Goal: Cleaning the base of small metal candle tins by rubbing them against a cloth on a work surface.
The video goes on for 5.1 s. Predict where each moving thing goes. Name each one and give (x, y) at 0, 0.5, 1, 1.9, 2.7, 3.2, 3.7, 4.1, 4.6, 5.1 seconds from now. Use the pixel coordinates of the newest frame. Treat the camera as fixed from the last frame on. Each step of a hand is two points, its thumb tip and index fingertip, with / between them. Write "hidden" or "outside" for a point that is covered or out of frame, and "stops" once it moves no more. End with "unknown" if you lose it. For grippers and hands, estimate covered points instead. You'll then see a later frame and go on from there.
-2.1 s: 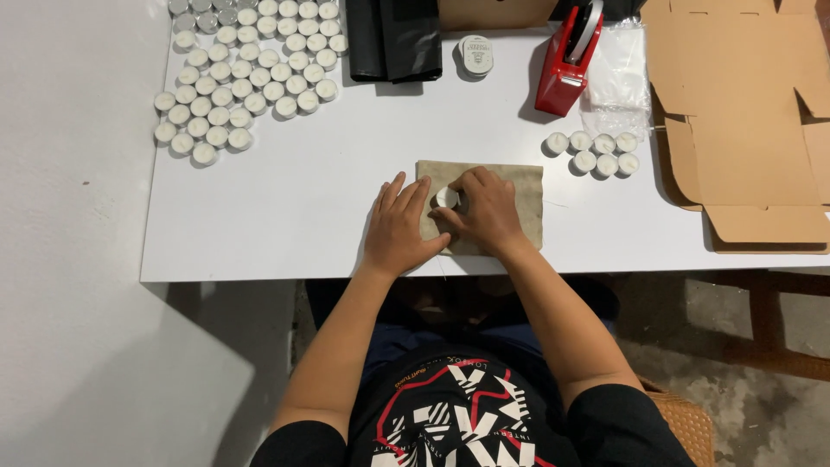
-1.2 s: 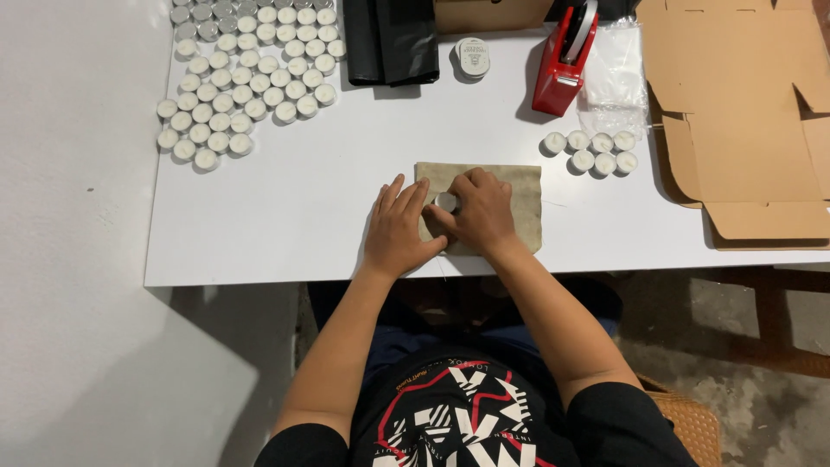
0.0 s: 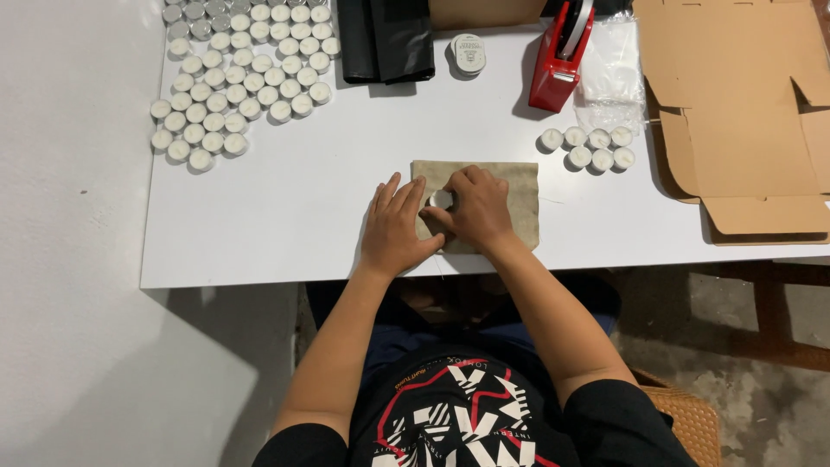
white tealight candle in a metal tin: (441, 200) (440, 200) (440, 201) (439, 202) (437, 200) (438, 201) (437, 202) (435, 202) (437, 200) (475, 194)
right hand: (430, 210)/(449, 190) (431, 208)/(449, 193) (427, 218)/(439, 184) (436, 214)/(438, 191) (426, 219)/(436, 178) (433, 220)/(435, 192) (431, 215)/(434, 195) (436, 213)/(434, 197) (428, 213)/(435, 190) (478, 209)/(472, 179)

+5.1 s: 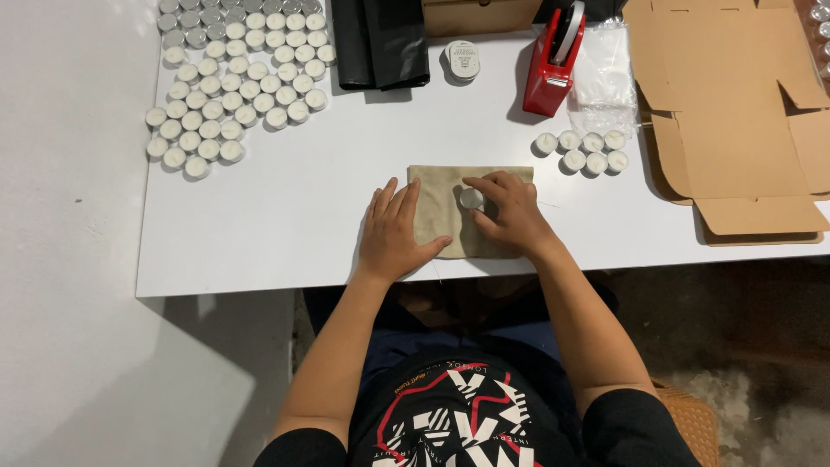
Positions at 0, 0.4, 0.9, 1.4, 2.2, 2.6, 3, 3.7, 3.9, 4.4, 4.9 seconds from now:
right hand: (474, 214)/(468, 184) (459, 213)/(468, 181) (461, 209)/(473, 194) (460, 211)/(478, 197) (459, 209)/(473, 194) (455, 213)/(477, 195) (457, 211)/(475, 196) (459, 218)/(462, 197) (467, 208)/(469, 186) (469, 208)/(473, 195) (464, 217)/(469, 197)

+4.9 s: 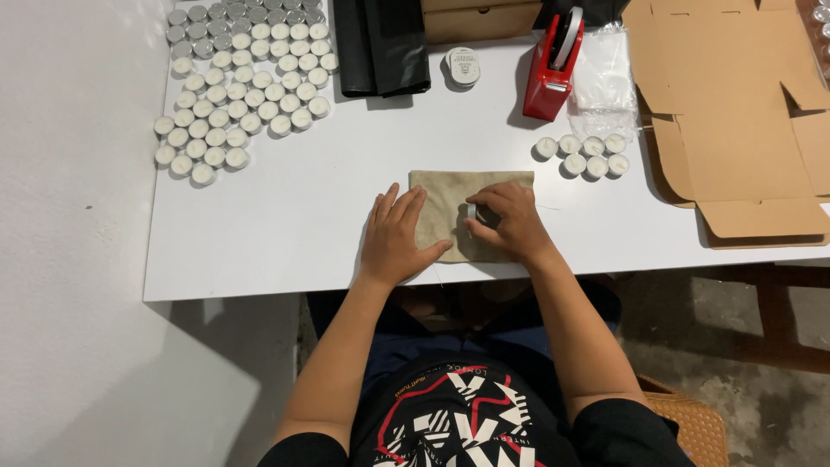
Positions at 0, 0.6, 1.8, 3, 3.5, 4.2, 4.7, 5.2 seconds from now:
right hand: (466, 221)/(471, 201) (471, 207)/(472, 187) (471, 206)/(473, 187) (465, 214)/(469, 187) (472, 204)/(470, 190) (467, 209)/(472, 183) (467, 219)/(467, 195) (469, 216)/(472, 196)

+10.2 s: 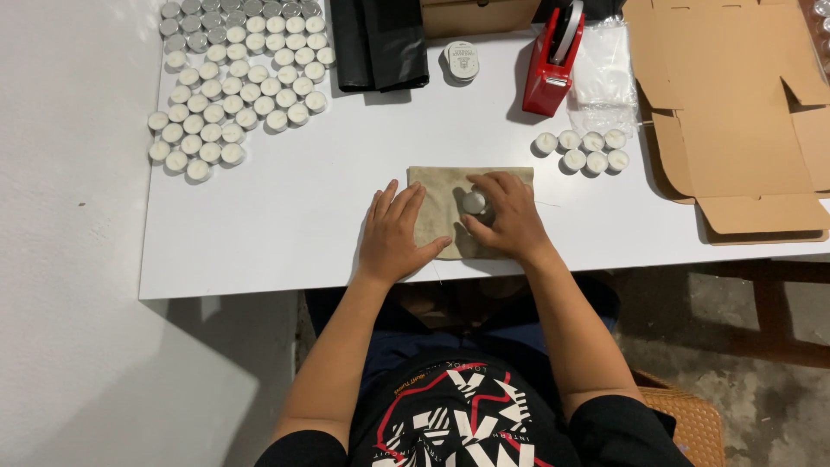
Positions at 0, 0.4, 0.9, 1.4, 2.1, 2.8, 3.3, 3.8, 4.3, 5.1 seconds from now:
right hand: (461, 220)/(470, 183) (457, 214)/(473, 183) (464, 216)/(470, 195) (464, 213)/(474, 195) (454, 220)/(473, 188) (458, 212)/(481, 197) (457, 215)/(480, 199) (456, 224)/(478, 193) (456, 227)/(470, 190) (455, 222)/(476, 183)

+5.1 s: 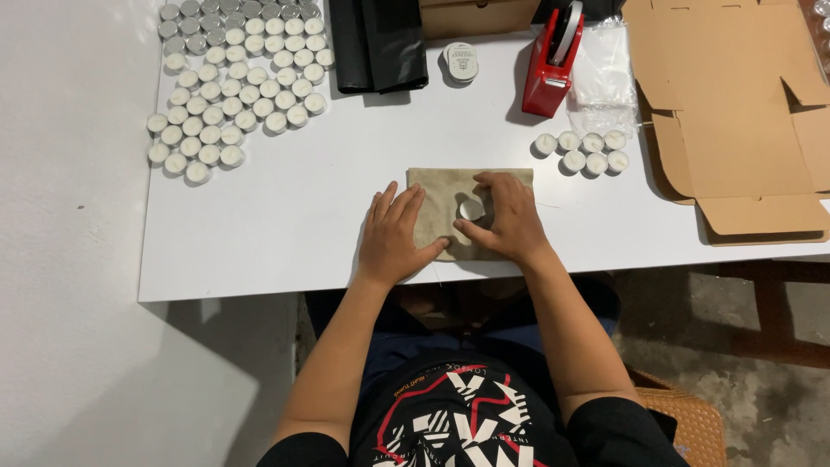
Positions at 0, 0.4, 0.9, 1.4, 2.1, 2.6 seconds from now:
white tealight candle in a metal tin: (471, 210) (472, 213) (470, 214) (473, 211) (549, 168) (550, 164)
right hand: (455, 224)/(475, 184) (456, 227)/(475, 190) (455, 225)/(476, 193) (460, 222)/(475, 203) (537, 190)/(542, 179) (511, 196)/(521, 173)

